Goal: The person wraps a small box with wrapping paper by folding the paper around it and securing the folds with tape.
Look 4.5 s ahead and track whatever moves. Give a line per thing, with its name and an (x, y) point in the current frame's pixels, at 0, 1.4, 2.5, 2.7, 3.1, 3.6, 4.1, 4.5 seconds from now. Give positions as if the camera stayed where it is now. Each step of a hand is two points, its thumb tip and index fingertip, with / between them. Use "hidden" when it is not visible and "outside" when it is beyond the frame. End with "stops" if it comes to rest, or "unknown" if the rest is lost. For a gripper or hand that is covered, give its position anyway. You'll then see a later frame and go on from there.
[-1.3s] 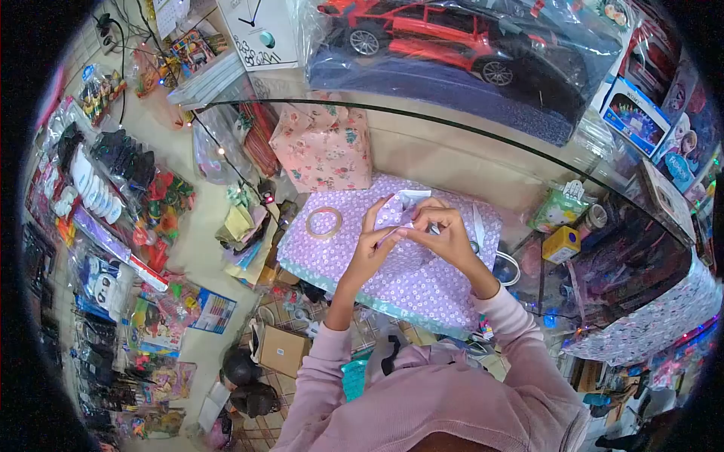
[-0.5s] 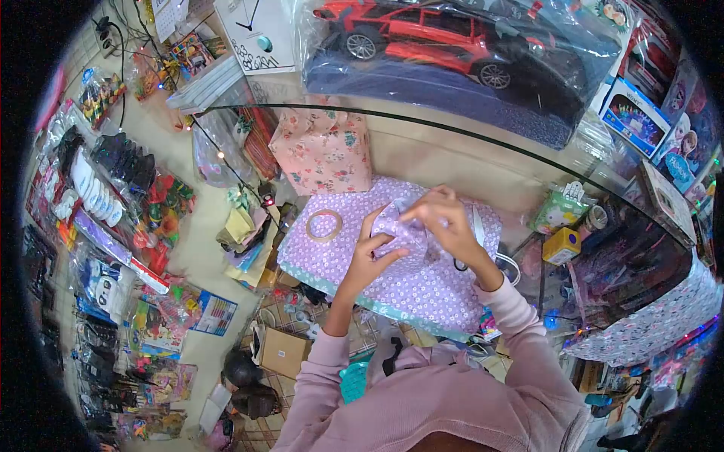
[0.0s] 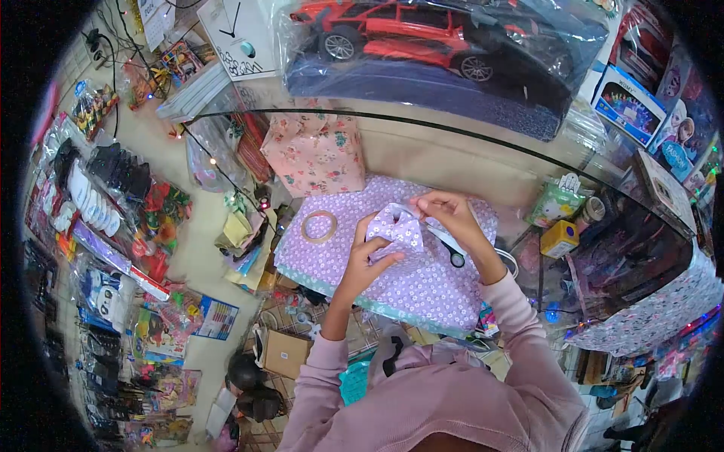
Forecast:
left hand: (402, 259)/(392, 246) (396, 222)/(394, 213) (388, 210)/(390, 214) (387, 217)/(390, 211) (384, 224)/(388, 212) (384, 225)/(388, 219) (392, 230)/(391, 221) (395, 228)/(395, 222)
right hand: (421, 206)/(412, 204) (406, 223)/(407, 215) (404, 223)/(412, 221) (406, 220)/(413, 219) (402, 221)/(410, 220) (386, 216)/(383, 210) (382, 209)/(391, 209) (383, 217)/(390, 212)

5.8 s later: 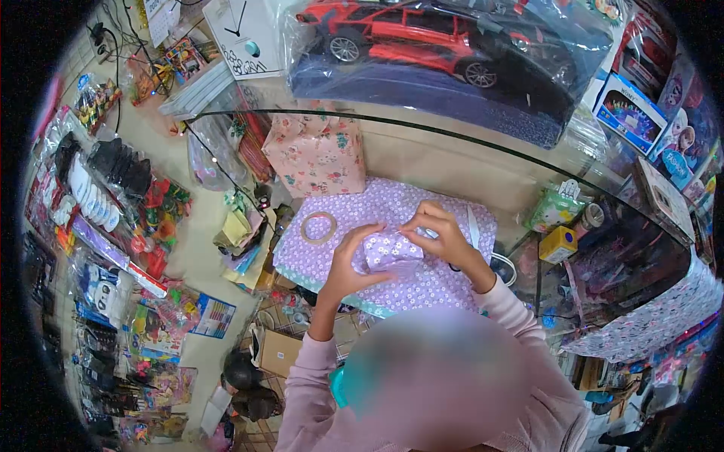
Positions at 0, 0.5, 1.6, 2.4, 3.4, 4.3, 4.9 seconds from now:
small box in purple floral wrapping paper: (393, 251) (392, 255) (388, 256) (391, 271) (384, 263) (390, 252) (390, 250)
left hand: (394, 275)/(381, 231) (395, 273)/(379, 246) (388, 283)/(375, 252) (397, 301)/(380, 248) (391, 283)/(378, 249) (384, 252)/(378, 252) (368, 240)/(375, 253)
right hand: (406, 238)/(405, 231) (414, 259)/(403, 247) (410, 290)/(397, 233) (421, 297)/(406, 249) (403, 277)/(397, 270) (413, 261)/(413, 249) (403, 246)/(409, 241)

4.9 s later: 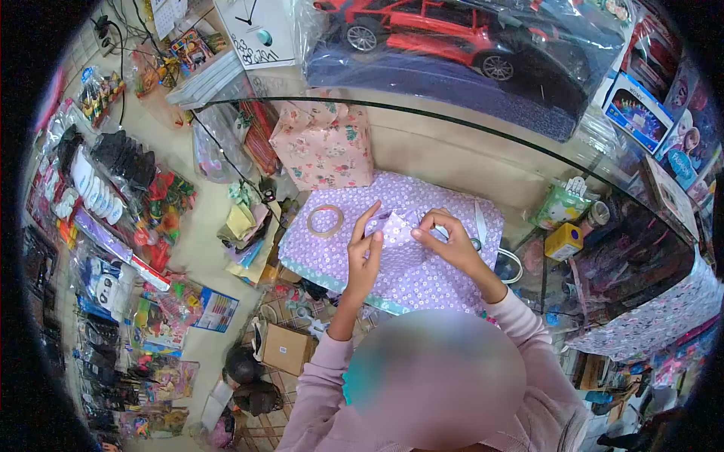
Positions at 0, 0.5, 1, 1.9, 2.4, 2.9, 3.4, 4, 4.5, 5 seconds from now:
left hand: (378, 232)/(384, 246) (386, 232)/(391, 238) (392, 234)/(392, 236) (401, 238)/(394, 231) (402, 239)/(395, 234) (399, 238)/(388, 235) (395, 239)/(392, 228) (398, 234)/(394, 229) (399, 234)/(393, 230) (400, 242)/(394, 233)
right hand: (413, 239)/(419, 234) (411, 234)/(407, 223) (410, 227)/(402, 220) (412, 225)/(413, 220) (412, 222)/(408, 217) (410, 239)/(405, 226) (407, 236)/(403, 228) (412, 235)/(417, 225) (411, 234)/(416, 228) (416, 229)/(413, 216)

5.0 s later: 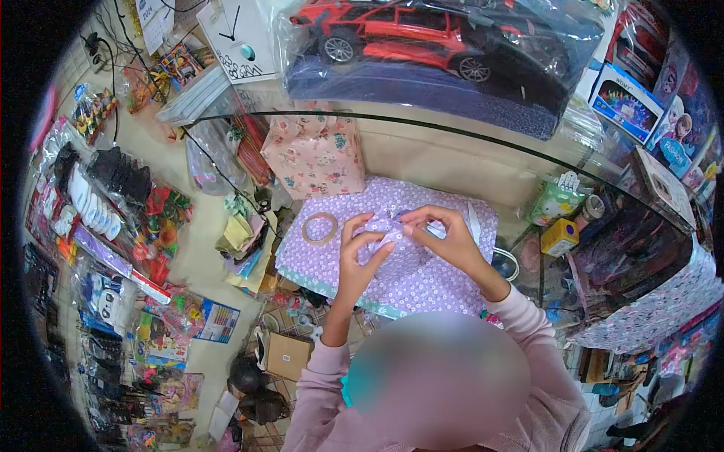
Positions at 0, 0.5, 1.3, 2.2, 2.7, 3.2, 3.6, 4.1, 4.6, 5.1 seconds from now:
left hand: (392, 248)/(385, 239) (387, 242)/(386, 235) (389, 237)/(384, 235) (390, 237)/(386, 232) (389, 239)/(388, 236) (391, 241)/(387, 242) (396, 248)/(365, 215) (394, 253)/(367, 209) (391, 254)/(380, 220) (388, 255)/(380, 227)
right hand: (407, 234)/(403, 221) (400, 234)/(399, 222) (403, 237)/(400, 226) (405, 236)/(404, 232) (410, 229)/(404, 227) (406, 233)/(408, 232) (407, 236)/(405, 233) (405, 239)/(406, 231) (410, 240)/(418, 224) (418, 231)/(414, 221)

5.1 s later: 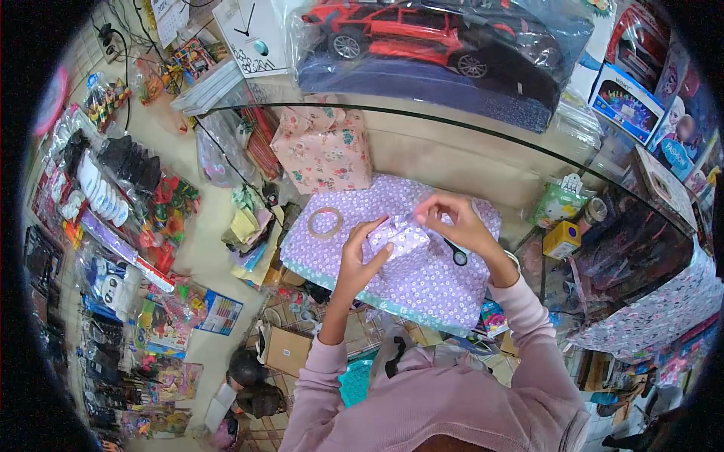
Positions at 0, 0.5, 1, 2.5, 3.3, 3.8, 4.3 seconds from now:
small box in purple floral wrapping paper: (398, 242) (397, 240) (398, 242) (396, 251) (394, 246) (400, 263) (397, 249)
left hand: (390, 248)/(384, 220) (390, 246)/(384, 218) (390, 244)/(377, 214) (399, 264)/(390, 234) (398, 262)/(395, 237) (401, 289)/(397, 265) (401, 277)/(401, 264)
right hand: (420, 225)/(416, 215) (416, 241)/(412, 231) (400, 227)/(396, 214) (410, 249)/(399, 236) (417, 255)/(403, 243) (426, 285)/(412, 273) (419, 268)/(414, 232)

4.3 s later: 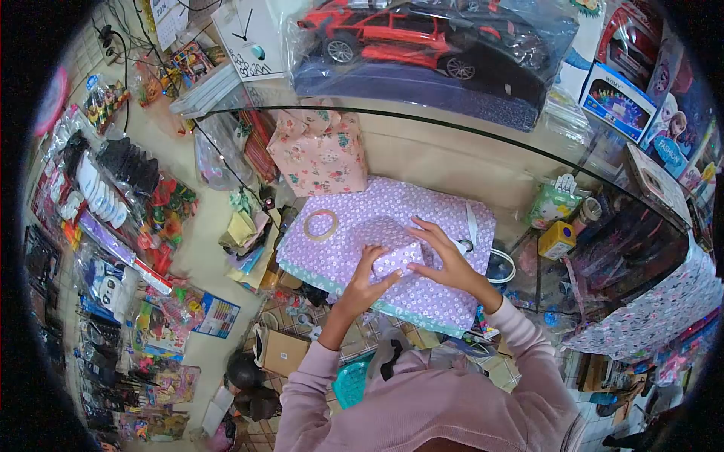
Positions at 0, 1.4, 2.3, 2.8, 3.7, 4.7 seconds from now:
small box in purple floral wrapping paper: (391, 250) (385, 232) (382, 238) (379, 246) (366, 243) (366, 243)
roll of clear tape: (320, 225) (320, 225) (320, 225) (320, 225) (312, 224) (407, 257)
left hand: (396, 278)/(395, 265) (388, 275)/(384, 251) (375, 275)/(374, 253) (375, 274)/(358, 245) (307, 247)/(286, 228) (384, 268)/(372, 251)
right hand: (413, 269)/(408, 233) (400, 270)/(391, 253) (383, 228)/(389, 205) (362, 239)/(352, 218) (341, 244)/(331, 235) (439, 283)/(427, 271)

